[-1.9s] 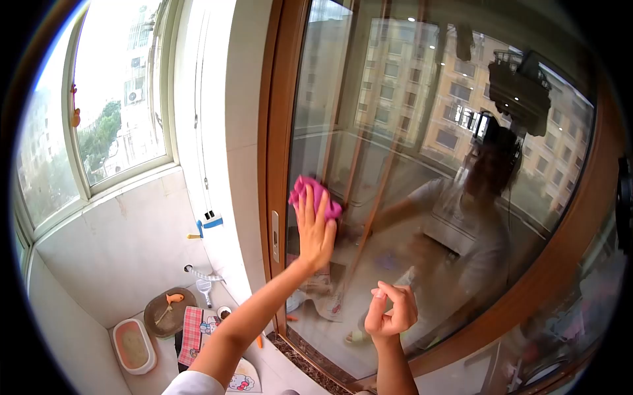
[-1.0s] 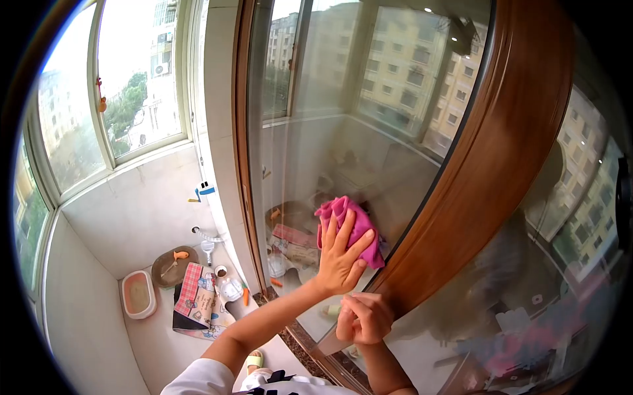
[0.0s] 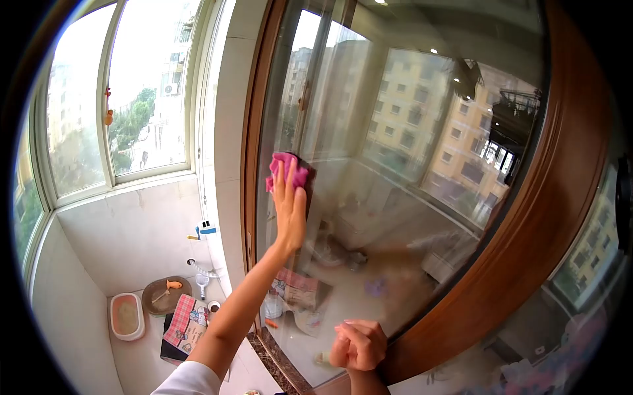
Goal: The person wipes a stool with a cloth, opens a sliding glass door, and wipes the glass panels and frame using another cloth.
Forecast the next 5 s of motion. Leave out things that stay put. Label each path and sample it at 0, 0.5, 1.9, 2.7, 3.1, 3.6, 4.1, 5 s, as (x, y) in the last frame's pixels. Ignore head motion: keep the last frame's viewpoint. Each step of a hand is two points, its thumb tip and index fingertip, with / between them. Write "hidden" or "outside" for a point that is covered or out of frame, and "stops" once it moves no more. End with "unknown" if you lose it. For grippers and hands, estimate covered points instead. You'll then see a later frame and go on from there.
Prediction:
magenta cleaning cloth: (287, 174) (297, 86) (290, 190) (371, 276) (320, 363) outside (415, 350) (461, 362)
left hand: (305, 189)/(300, 160) (310, 101)/(306, 77) (300, 206)/(292, 181) (380, 314)/(399, 297) (318, 374)/(326, 368) outside (349, 340)/(362, 345) (412, 368)/(424, 360)
right hand: (345, 331)/(344, 325) (342, 326)/(339, 321) (307, 328)/(299, 324) (339, 354)/(338, 349) (350, 373)/(349, 367) outside (390, 347)/(392, 320) (438, 350)/(470, 336)

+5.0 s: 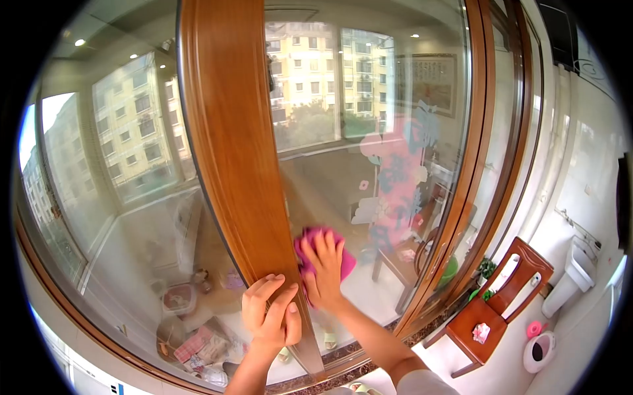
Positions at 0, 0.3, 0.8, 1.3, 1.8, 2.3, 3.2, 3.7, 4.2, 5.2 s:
magenta cleaning cloth: (324, 256) (333, 94) (350, 96) (347, 159) (451, 151) (352, 57) (365, 203) (331, 256) (414, 256) (383, 292)
left hand: (292, 303)/(292, 290) (307, 291)/(309, 278) (329, 280)/(336, 264) (341, 268)/(345, 249) (342, 261)/(344, 243) (339, 257)/(339, 239) (331, 274)/(333, 262) (324, 305)/(328, 295) (320, 314)/(326, 305) (306, 339)/(314, 331)
right hand: (299, 269)/(304, 238) (295, 100)/(308, 57) (320, 96)/(341, 57) (315, 162)/(338, 121) (448, 132)/(462, 130) (315, 51)/(340, 15) (345, 212)/(357, 183) (311, 262)/(327, 238) (415, 242)/(427, 243) (371, 291)/(384, 285)

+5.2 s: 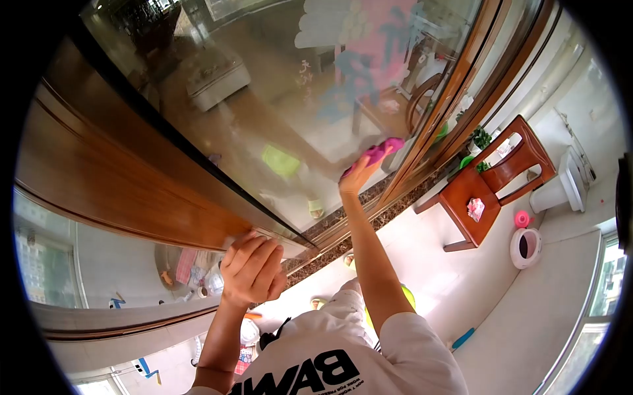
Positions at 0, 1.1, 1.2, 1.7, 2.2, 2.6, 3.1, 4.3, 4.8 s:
magenta cleaning cloth: (374, 158) (435, 44) (435, 62) (362, 158) (327, 217) (302, 210) (338, 217) (367, 205) (378, 196)
left hand: (271, 264)/(279, 249) (324, 200)/(314, 163) (322, 198)/(312, 161) (327, 223)/(318, 196) (307, 245)/(301, 221) (289, 271)/(283, 248) (315, 245)/(314, 230) (346, 227)/(345, 218) (344, 225)/(343, 217)
right hand: (357, 157)/(375, 148) (405, 29)/(447, 24) (419, 53)/(445, 48) (342, 160)/(365, 150) (343, 201)/(329, 194) (310, 200)/(311, 208) (340, 210)/(335, 209) (371, 201)/(372, 201) (375, 194)/(379, 191)

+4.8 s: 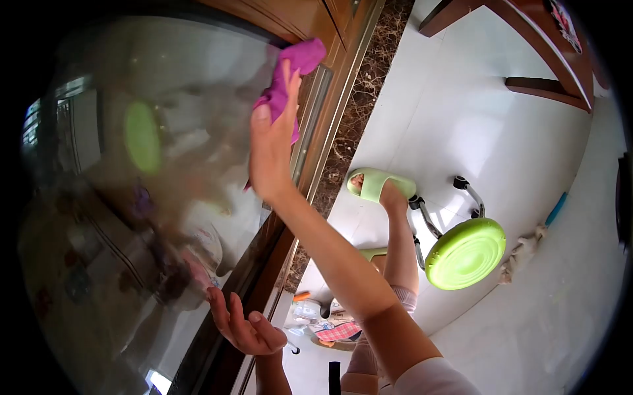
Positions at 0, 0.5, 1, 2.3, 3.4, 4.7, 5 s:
magenta cleaning cloth: (284, 95) (297, 185) (232, 190) (287, 179) hidden hidden outside
left hand: (249, 315)/(229, 292) (267, 300)/(252, 279) (254, 337)/(228, 323) (242, 384)/(210, 360) unknown
right hand: (255, 111)/(284, 67) (301, 153)/(298, 155) (225, 229)/(250, 185) (288, 160)/(284, 163) unknown

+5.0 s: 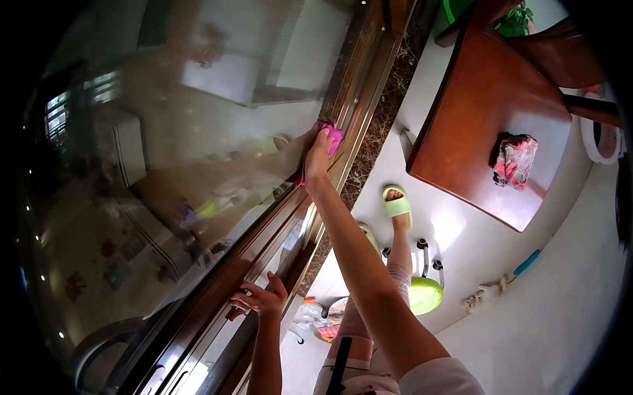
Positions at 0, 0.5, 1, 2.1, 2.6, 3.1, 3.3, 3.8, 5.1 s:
magenta cleaning cloth: (324, 146) (197, 275) (149, 368) hidden hidden hidden hidden hidden (107, 34)
left hand: (268, 274)/(239, 281) (275, 320)/(273, 305) (241, 300)/(240, 280) (217, 379)/(188, 366) (206, 382)/(182, 376) outside unknown
right hand: (321, 132)/(327, 128) (179, 320)/(164, 282) (144, 390)/(132, 342) unknown

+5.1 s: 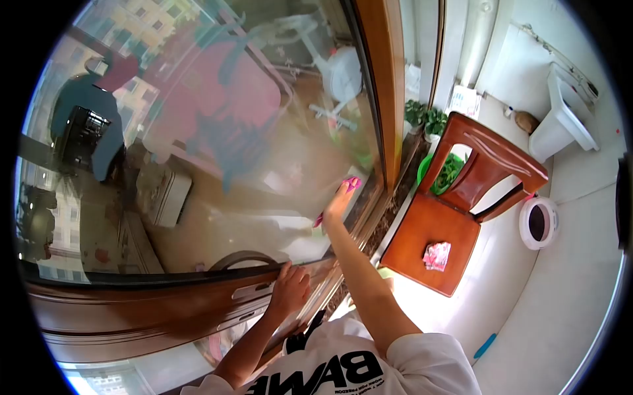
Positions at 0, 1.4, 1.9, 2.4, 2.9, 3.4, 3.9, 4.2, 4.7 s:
magenta cleaning cloth: (342, 197) (347, 215) (352, 190) (363, 216) (381, 164) (378, 169) (354, 238) (382, 190) (374, 210)
left hand: (307, 286)/(307, 278) (328, 285)/(331, 276) (339, 266)/(341, 257) (352, 257)/(355, 249) (356, 248)/(358, 240) (357, 249)/(360, 243) (350, 255)/(355, 249) (345, 264)/(347, 257) (343, 268)/(345, 263)
right hand: (345, 182)/(355, 176) (336, 215)/(346, 202) (335, 197)/(351, 181) (363, 208)/(365, 210) (369, 167)/(378, 158) (366, 174)/(377, 164) (357, 230)/(355, 232) (380, 189)/(381, 189) (373, 207)/(370, 209)

